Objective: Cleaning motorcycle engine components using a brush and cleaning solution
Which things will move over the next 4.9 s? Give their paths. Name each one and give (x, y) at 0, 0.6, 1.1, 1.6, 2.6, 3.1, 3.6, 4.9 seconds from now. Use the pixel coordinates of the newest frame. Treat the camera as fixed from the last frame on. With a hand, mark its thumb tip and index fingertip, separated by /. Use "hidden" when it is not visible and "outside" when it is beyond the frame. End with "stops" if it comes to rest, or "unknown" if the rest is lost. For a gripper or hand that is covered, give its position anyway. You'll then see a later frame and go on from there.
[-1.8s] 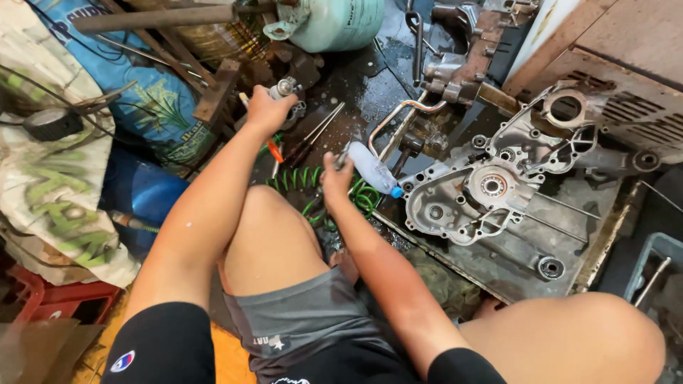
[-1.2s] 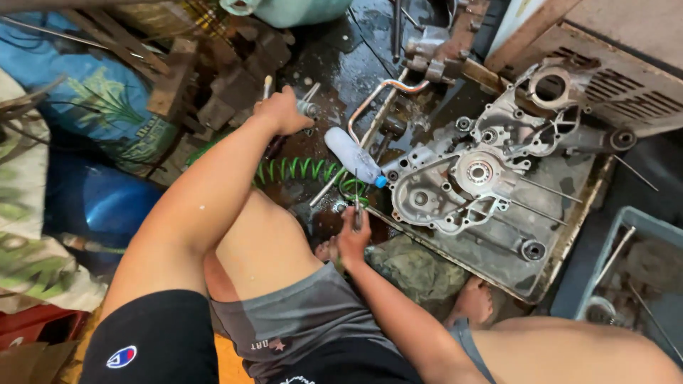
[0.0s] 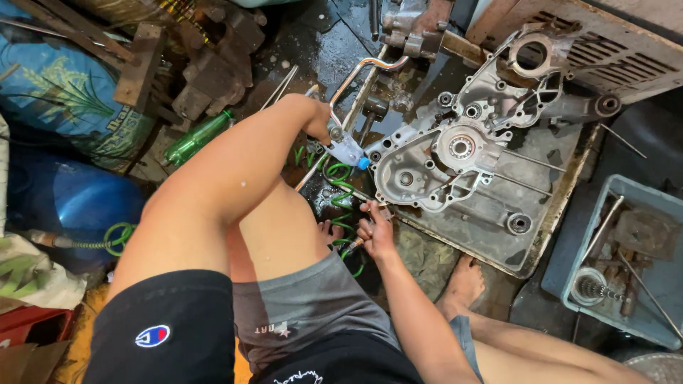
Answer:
small metal cylinder head: (334, 132) (336, 172) (339, 176) (341, 177) (345, 176) (340, 178) (324, 170) (347, 34)
orange-handled brush: (313, 92) hidden hidden hidden hidden hidden hidden (276, 95)
metal air blow gun: (372, 206) (379, 204) (378, 205) (380, 205) (380, 204) (378, 203) (367, 202) (276, 172)
green coiled air hose: (333, 174) (348, 207) (349, 211) (349, 213) (349, 214) (349, 215) (338, 187) (188, 179)
left hand: (322, 151)/(314, 129) (324, 178)/(338, 161) (329, 178)/(342, 159) (330, 180)/(343, 161) (332, 181)/(346, 163) (328, 184)/(344, 167) (311, 175)/(328, 157) (338, 42)/(340, 35)
right hand: (376, 201)/(370, 204) (378, 198)/(374, 201) (379, 196)/(374, 202) (379, 197)/(375, 202) (379, 197)/(376, 202) (377, 196)/(373, 201) (361, 202)/(355, 209) (317, 120)/(314, 106)

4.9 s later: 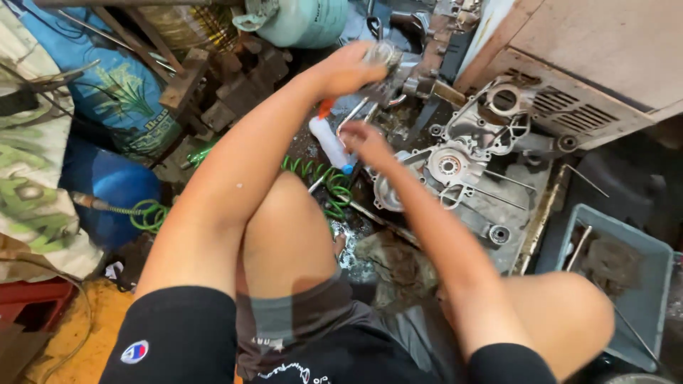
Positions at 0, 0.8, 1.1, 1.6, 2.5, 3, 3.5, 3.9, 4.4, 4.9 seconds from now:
small metal cylinder head: (386, 69) (449, 69) (415, 29) (296, 9) (293, 24) (300, 26) (343, 39) (434, 59) (492, 89) (497, 97)
orange-handled brush: (326, 107) (477, 110) (426, 81) (310, 58) (307, 72) (315, 75) (353, 84) (435, 103) (473, 130) (470, 135)
clear plastic bottle with blue cap: (331, 144) (331, 144) (331, 144) (331, 144) (327, 137) (317, 100) (511, 4) (666, 157) outside outside
left hand: (380, 73)/(380, 71) (456, 53)/(455, 59) (414, 19)/(409, 26) (287, 5)/(295, 8) (285, 19)/(293, 23) (294, 19)/(297, 20) (337, 30)/(341, 29) (442, 48)/(433, 54) (497, 83)/(492, 91) (498, 92)/(500, 96)
right hand: (346, 139)/(343, 129) (462, 123)/(469, 98) (422, 130)/(421, 116) (346, 152)/(338, 151) (354, 164)/(356, 141) (334, 100)/(337, 92) outside outside outside outside

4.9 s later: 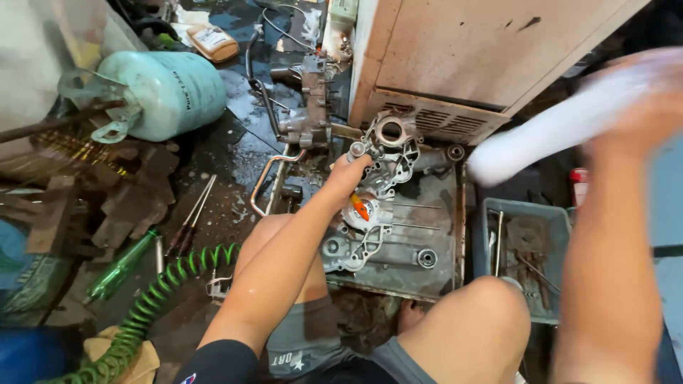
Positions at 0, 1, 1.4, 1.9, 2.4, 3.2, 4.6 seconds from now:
small metal cylinder head: (369, 165) (377, 170) (396, 199) (399, 195) (402, 187) (403, 186) (408, 189)
orange-handled brush: (359, 206) (363, 211) (376, 234) (382, 232) (386, 226) (387, 227) (391, 229)
clear plastic bottle with blue cap: (566, 123) (448, 208) (498, 172) (495, 181) (484, 191) (497, 184) (476, 194)
left hand: (367, 162)/(372, 162) (384, 170)/(379, 169) (402, 196)/(402, 202) (409, 194)/(399, 194) (412, 187)/(400, 189) (418, 186)/(398, 189) (424, 186)/(400, 186)
right hand: (645, 74)/(631, 66) (489, 139)/(494, 148) (595, 152)/(584, 153) (579, 152)/(571, 159) (451, 202)/(477, 166) (486, 197)/(462, 164) (465, 201)/(460, 181)

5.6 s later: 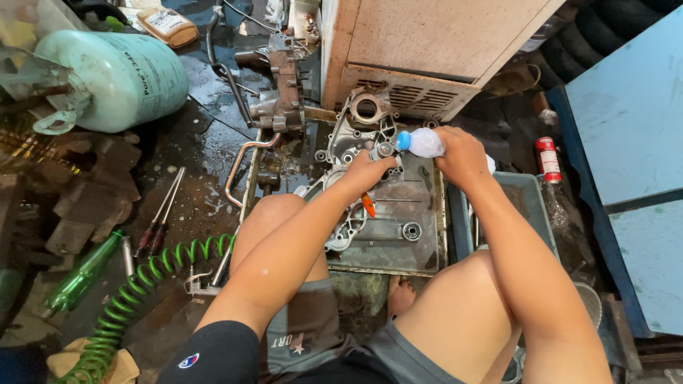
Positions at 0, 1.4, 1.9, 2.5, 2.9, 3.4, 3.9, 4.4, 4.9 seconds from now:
small metal cylinder head: (387, 160) (376, 151) (375, 151) (348, 138) (344, 138) (334, 136) (343, 142) (348, 144) (333, 141)
orange-handled brush: (367, 204) (368, 192) (372, 188) (363, 186) (361, 185) (357, 184) (355, 184) (349, 189) (341, 179)
clear plastic bottle with blue cap: (443, 148) (434, 163) (429, 157) (389, 169) (387, 175) (385, 176) (392, 148) (393, 143) (386, 152)
left hand: (401, 162)/(385, 161) (383, 147)/(367, 153) (381, 141)/(363, 152) (347, 120)/(334, 139) (343, 122)/(332, 139) (334, 114)/(326, 133) (353, 128)/(330, 142) (350, 134)/(333, 143) (330, 126)/(317, 134)
right hand: (440, 150)/(433, 137) (438, 167)/(428, 155) (432, 154)/(426, 146) (398, 171)/(385, 161) (395, 176)/(384, 166) (390, 181)/(376, 168) (396, 154)/(393, 133) (398, 143)/(399, 141) (392, 150)/(391, 149)

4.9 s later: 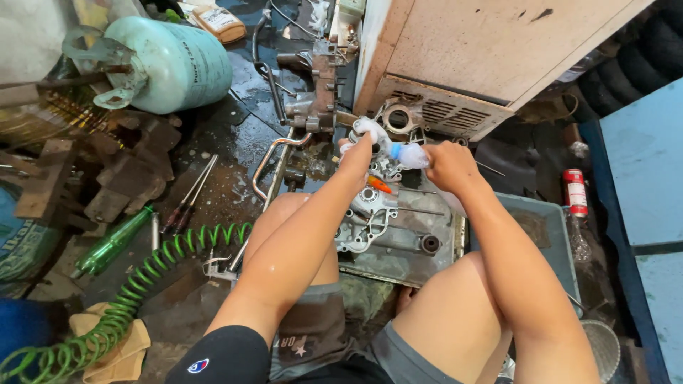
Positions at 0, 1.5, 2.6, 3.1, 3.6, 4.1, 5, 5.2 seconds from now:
small metal cylinder head: (375, 147) (229, 139) (375, 136) (378, 138) (376, 136) (371, 131) (380, 135) (387, 139)
orange-handled brush: (378, 185) (245, 191) (438, 136) (427, 144) (432, 137) (431, 146) (446, 134) (444, 140)
clear plastic bottle with blue cap: (426, 163) (265, 202) (269, 197) stops
left hand: (375, 133)/(359, 139) (225, 124)/(224, 131) (377, 119)/(379, 124) (379, 116)/(378, 126) (368, 114)/(375, 120) (357, 110)/(367, 115) (385, 120)/(378, 118) (388, 127)/(378, 123)
right hand: (431, 162)/(430, 162) (271, 210)/(279, 208) (435, 141)/(431, 135) (412, 137)/(411, 141) (420, 135)/(416, 143) (421, 142)/(414, 152) (453, 127)/(438, 128) (427, 134)/(418, 137)

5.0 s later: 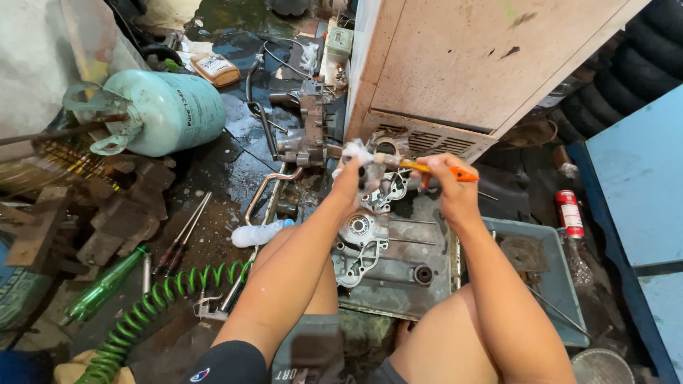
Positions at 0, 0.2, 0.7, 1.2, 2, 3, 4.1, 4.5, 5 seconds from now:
small metal cylinder head: (366, 169) (374, 172) (375, 172) (382, 173) (375, 177) (380, 174) (390, 182) (388, 182) (394, 183)
orange-handled brush: (425, 167) (423, 174) (423, 173) (425, 175) (411, 186) (427, 176) (434, 179) (443, 173) (443, 176)
left hand: (370, 155)/(364, 153) (374, 161)/(365, 156) (382, 168)/(369, 157) (375, 150)/(372, 158) (361, 148)/(363, 159) (363, 156)/(366, 156) (390, 161)/(394, 159) (390, 153)/(392, 159) (391, 158)/(390, 169)
right hand: (430, 161)/(417, 162) (405, 169)/(398, 172) (417, 167)/(408, 173) (412, 171)/(405, 176) (401, 180)/(396, 192) (421, 165)/(416, 177) (420, 169)/(424, 185) (439, 171)/(442, 173) (430, 177)/(427, 177)

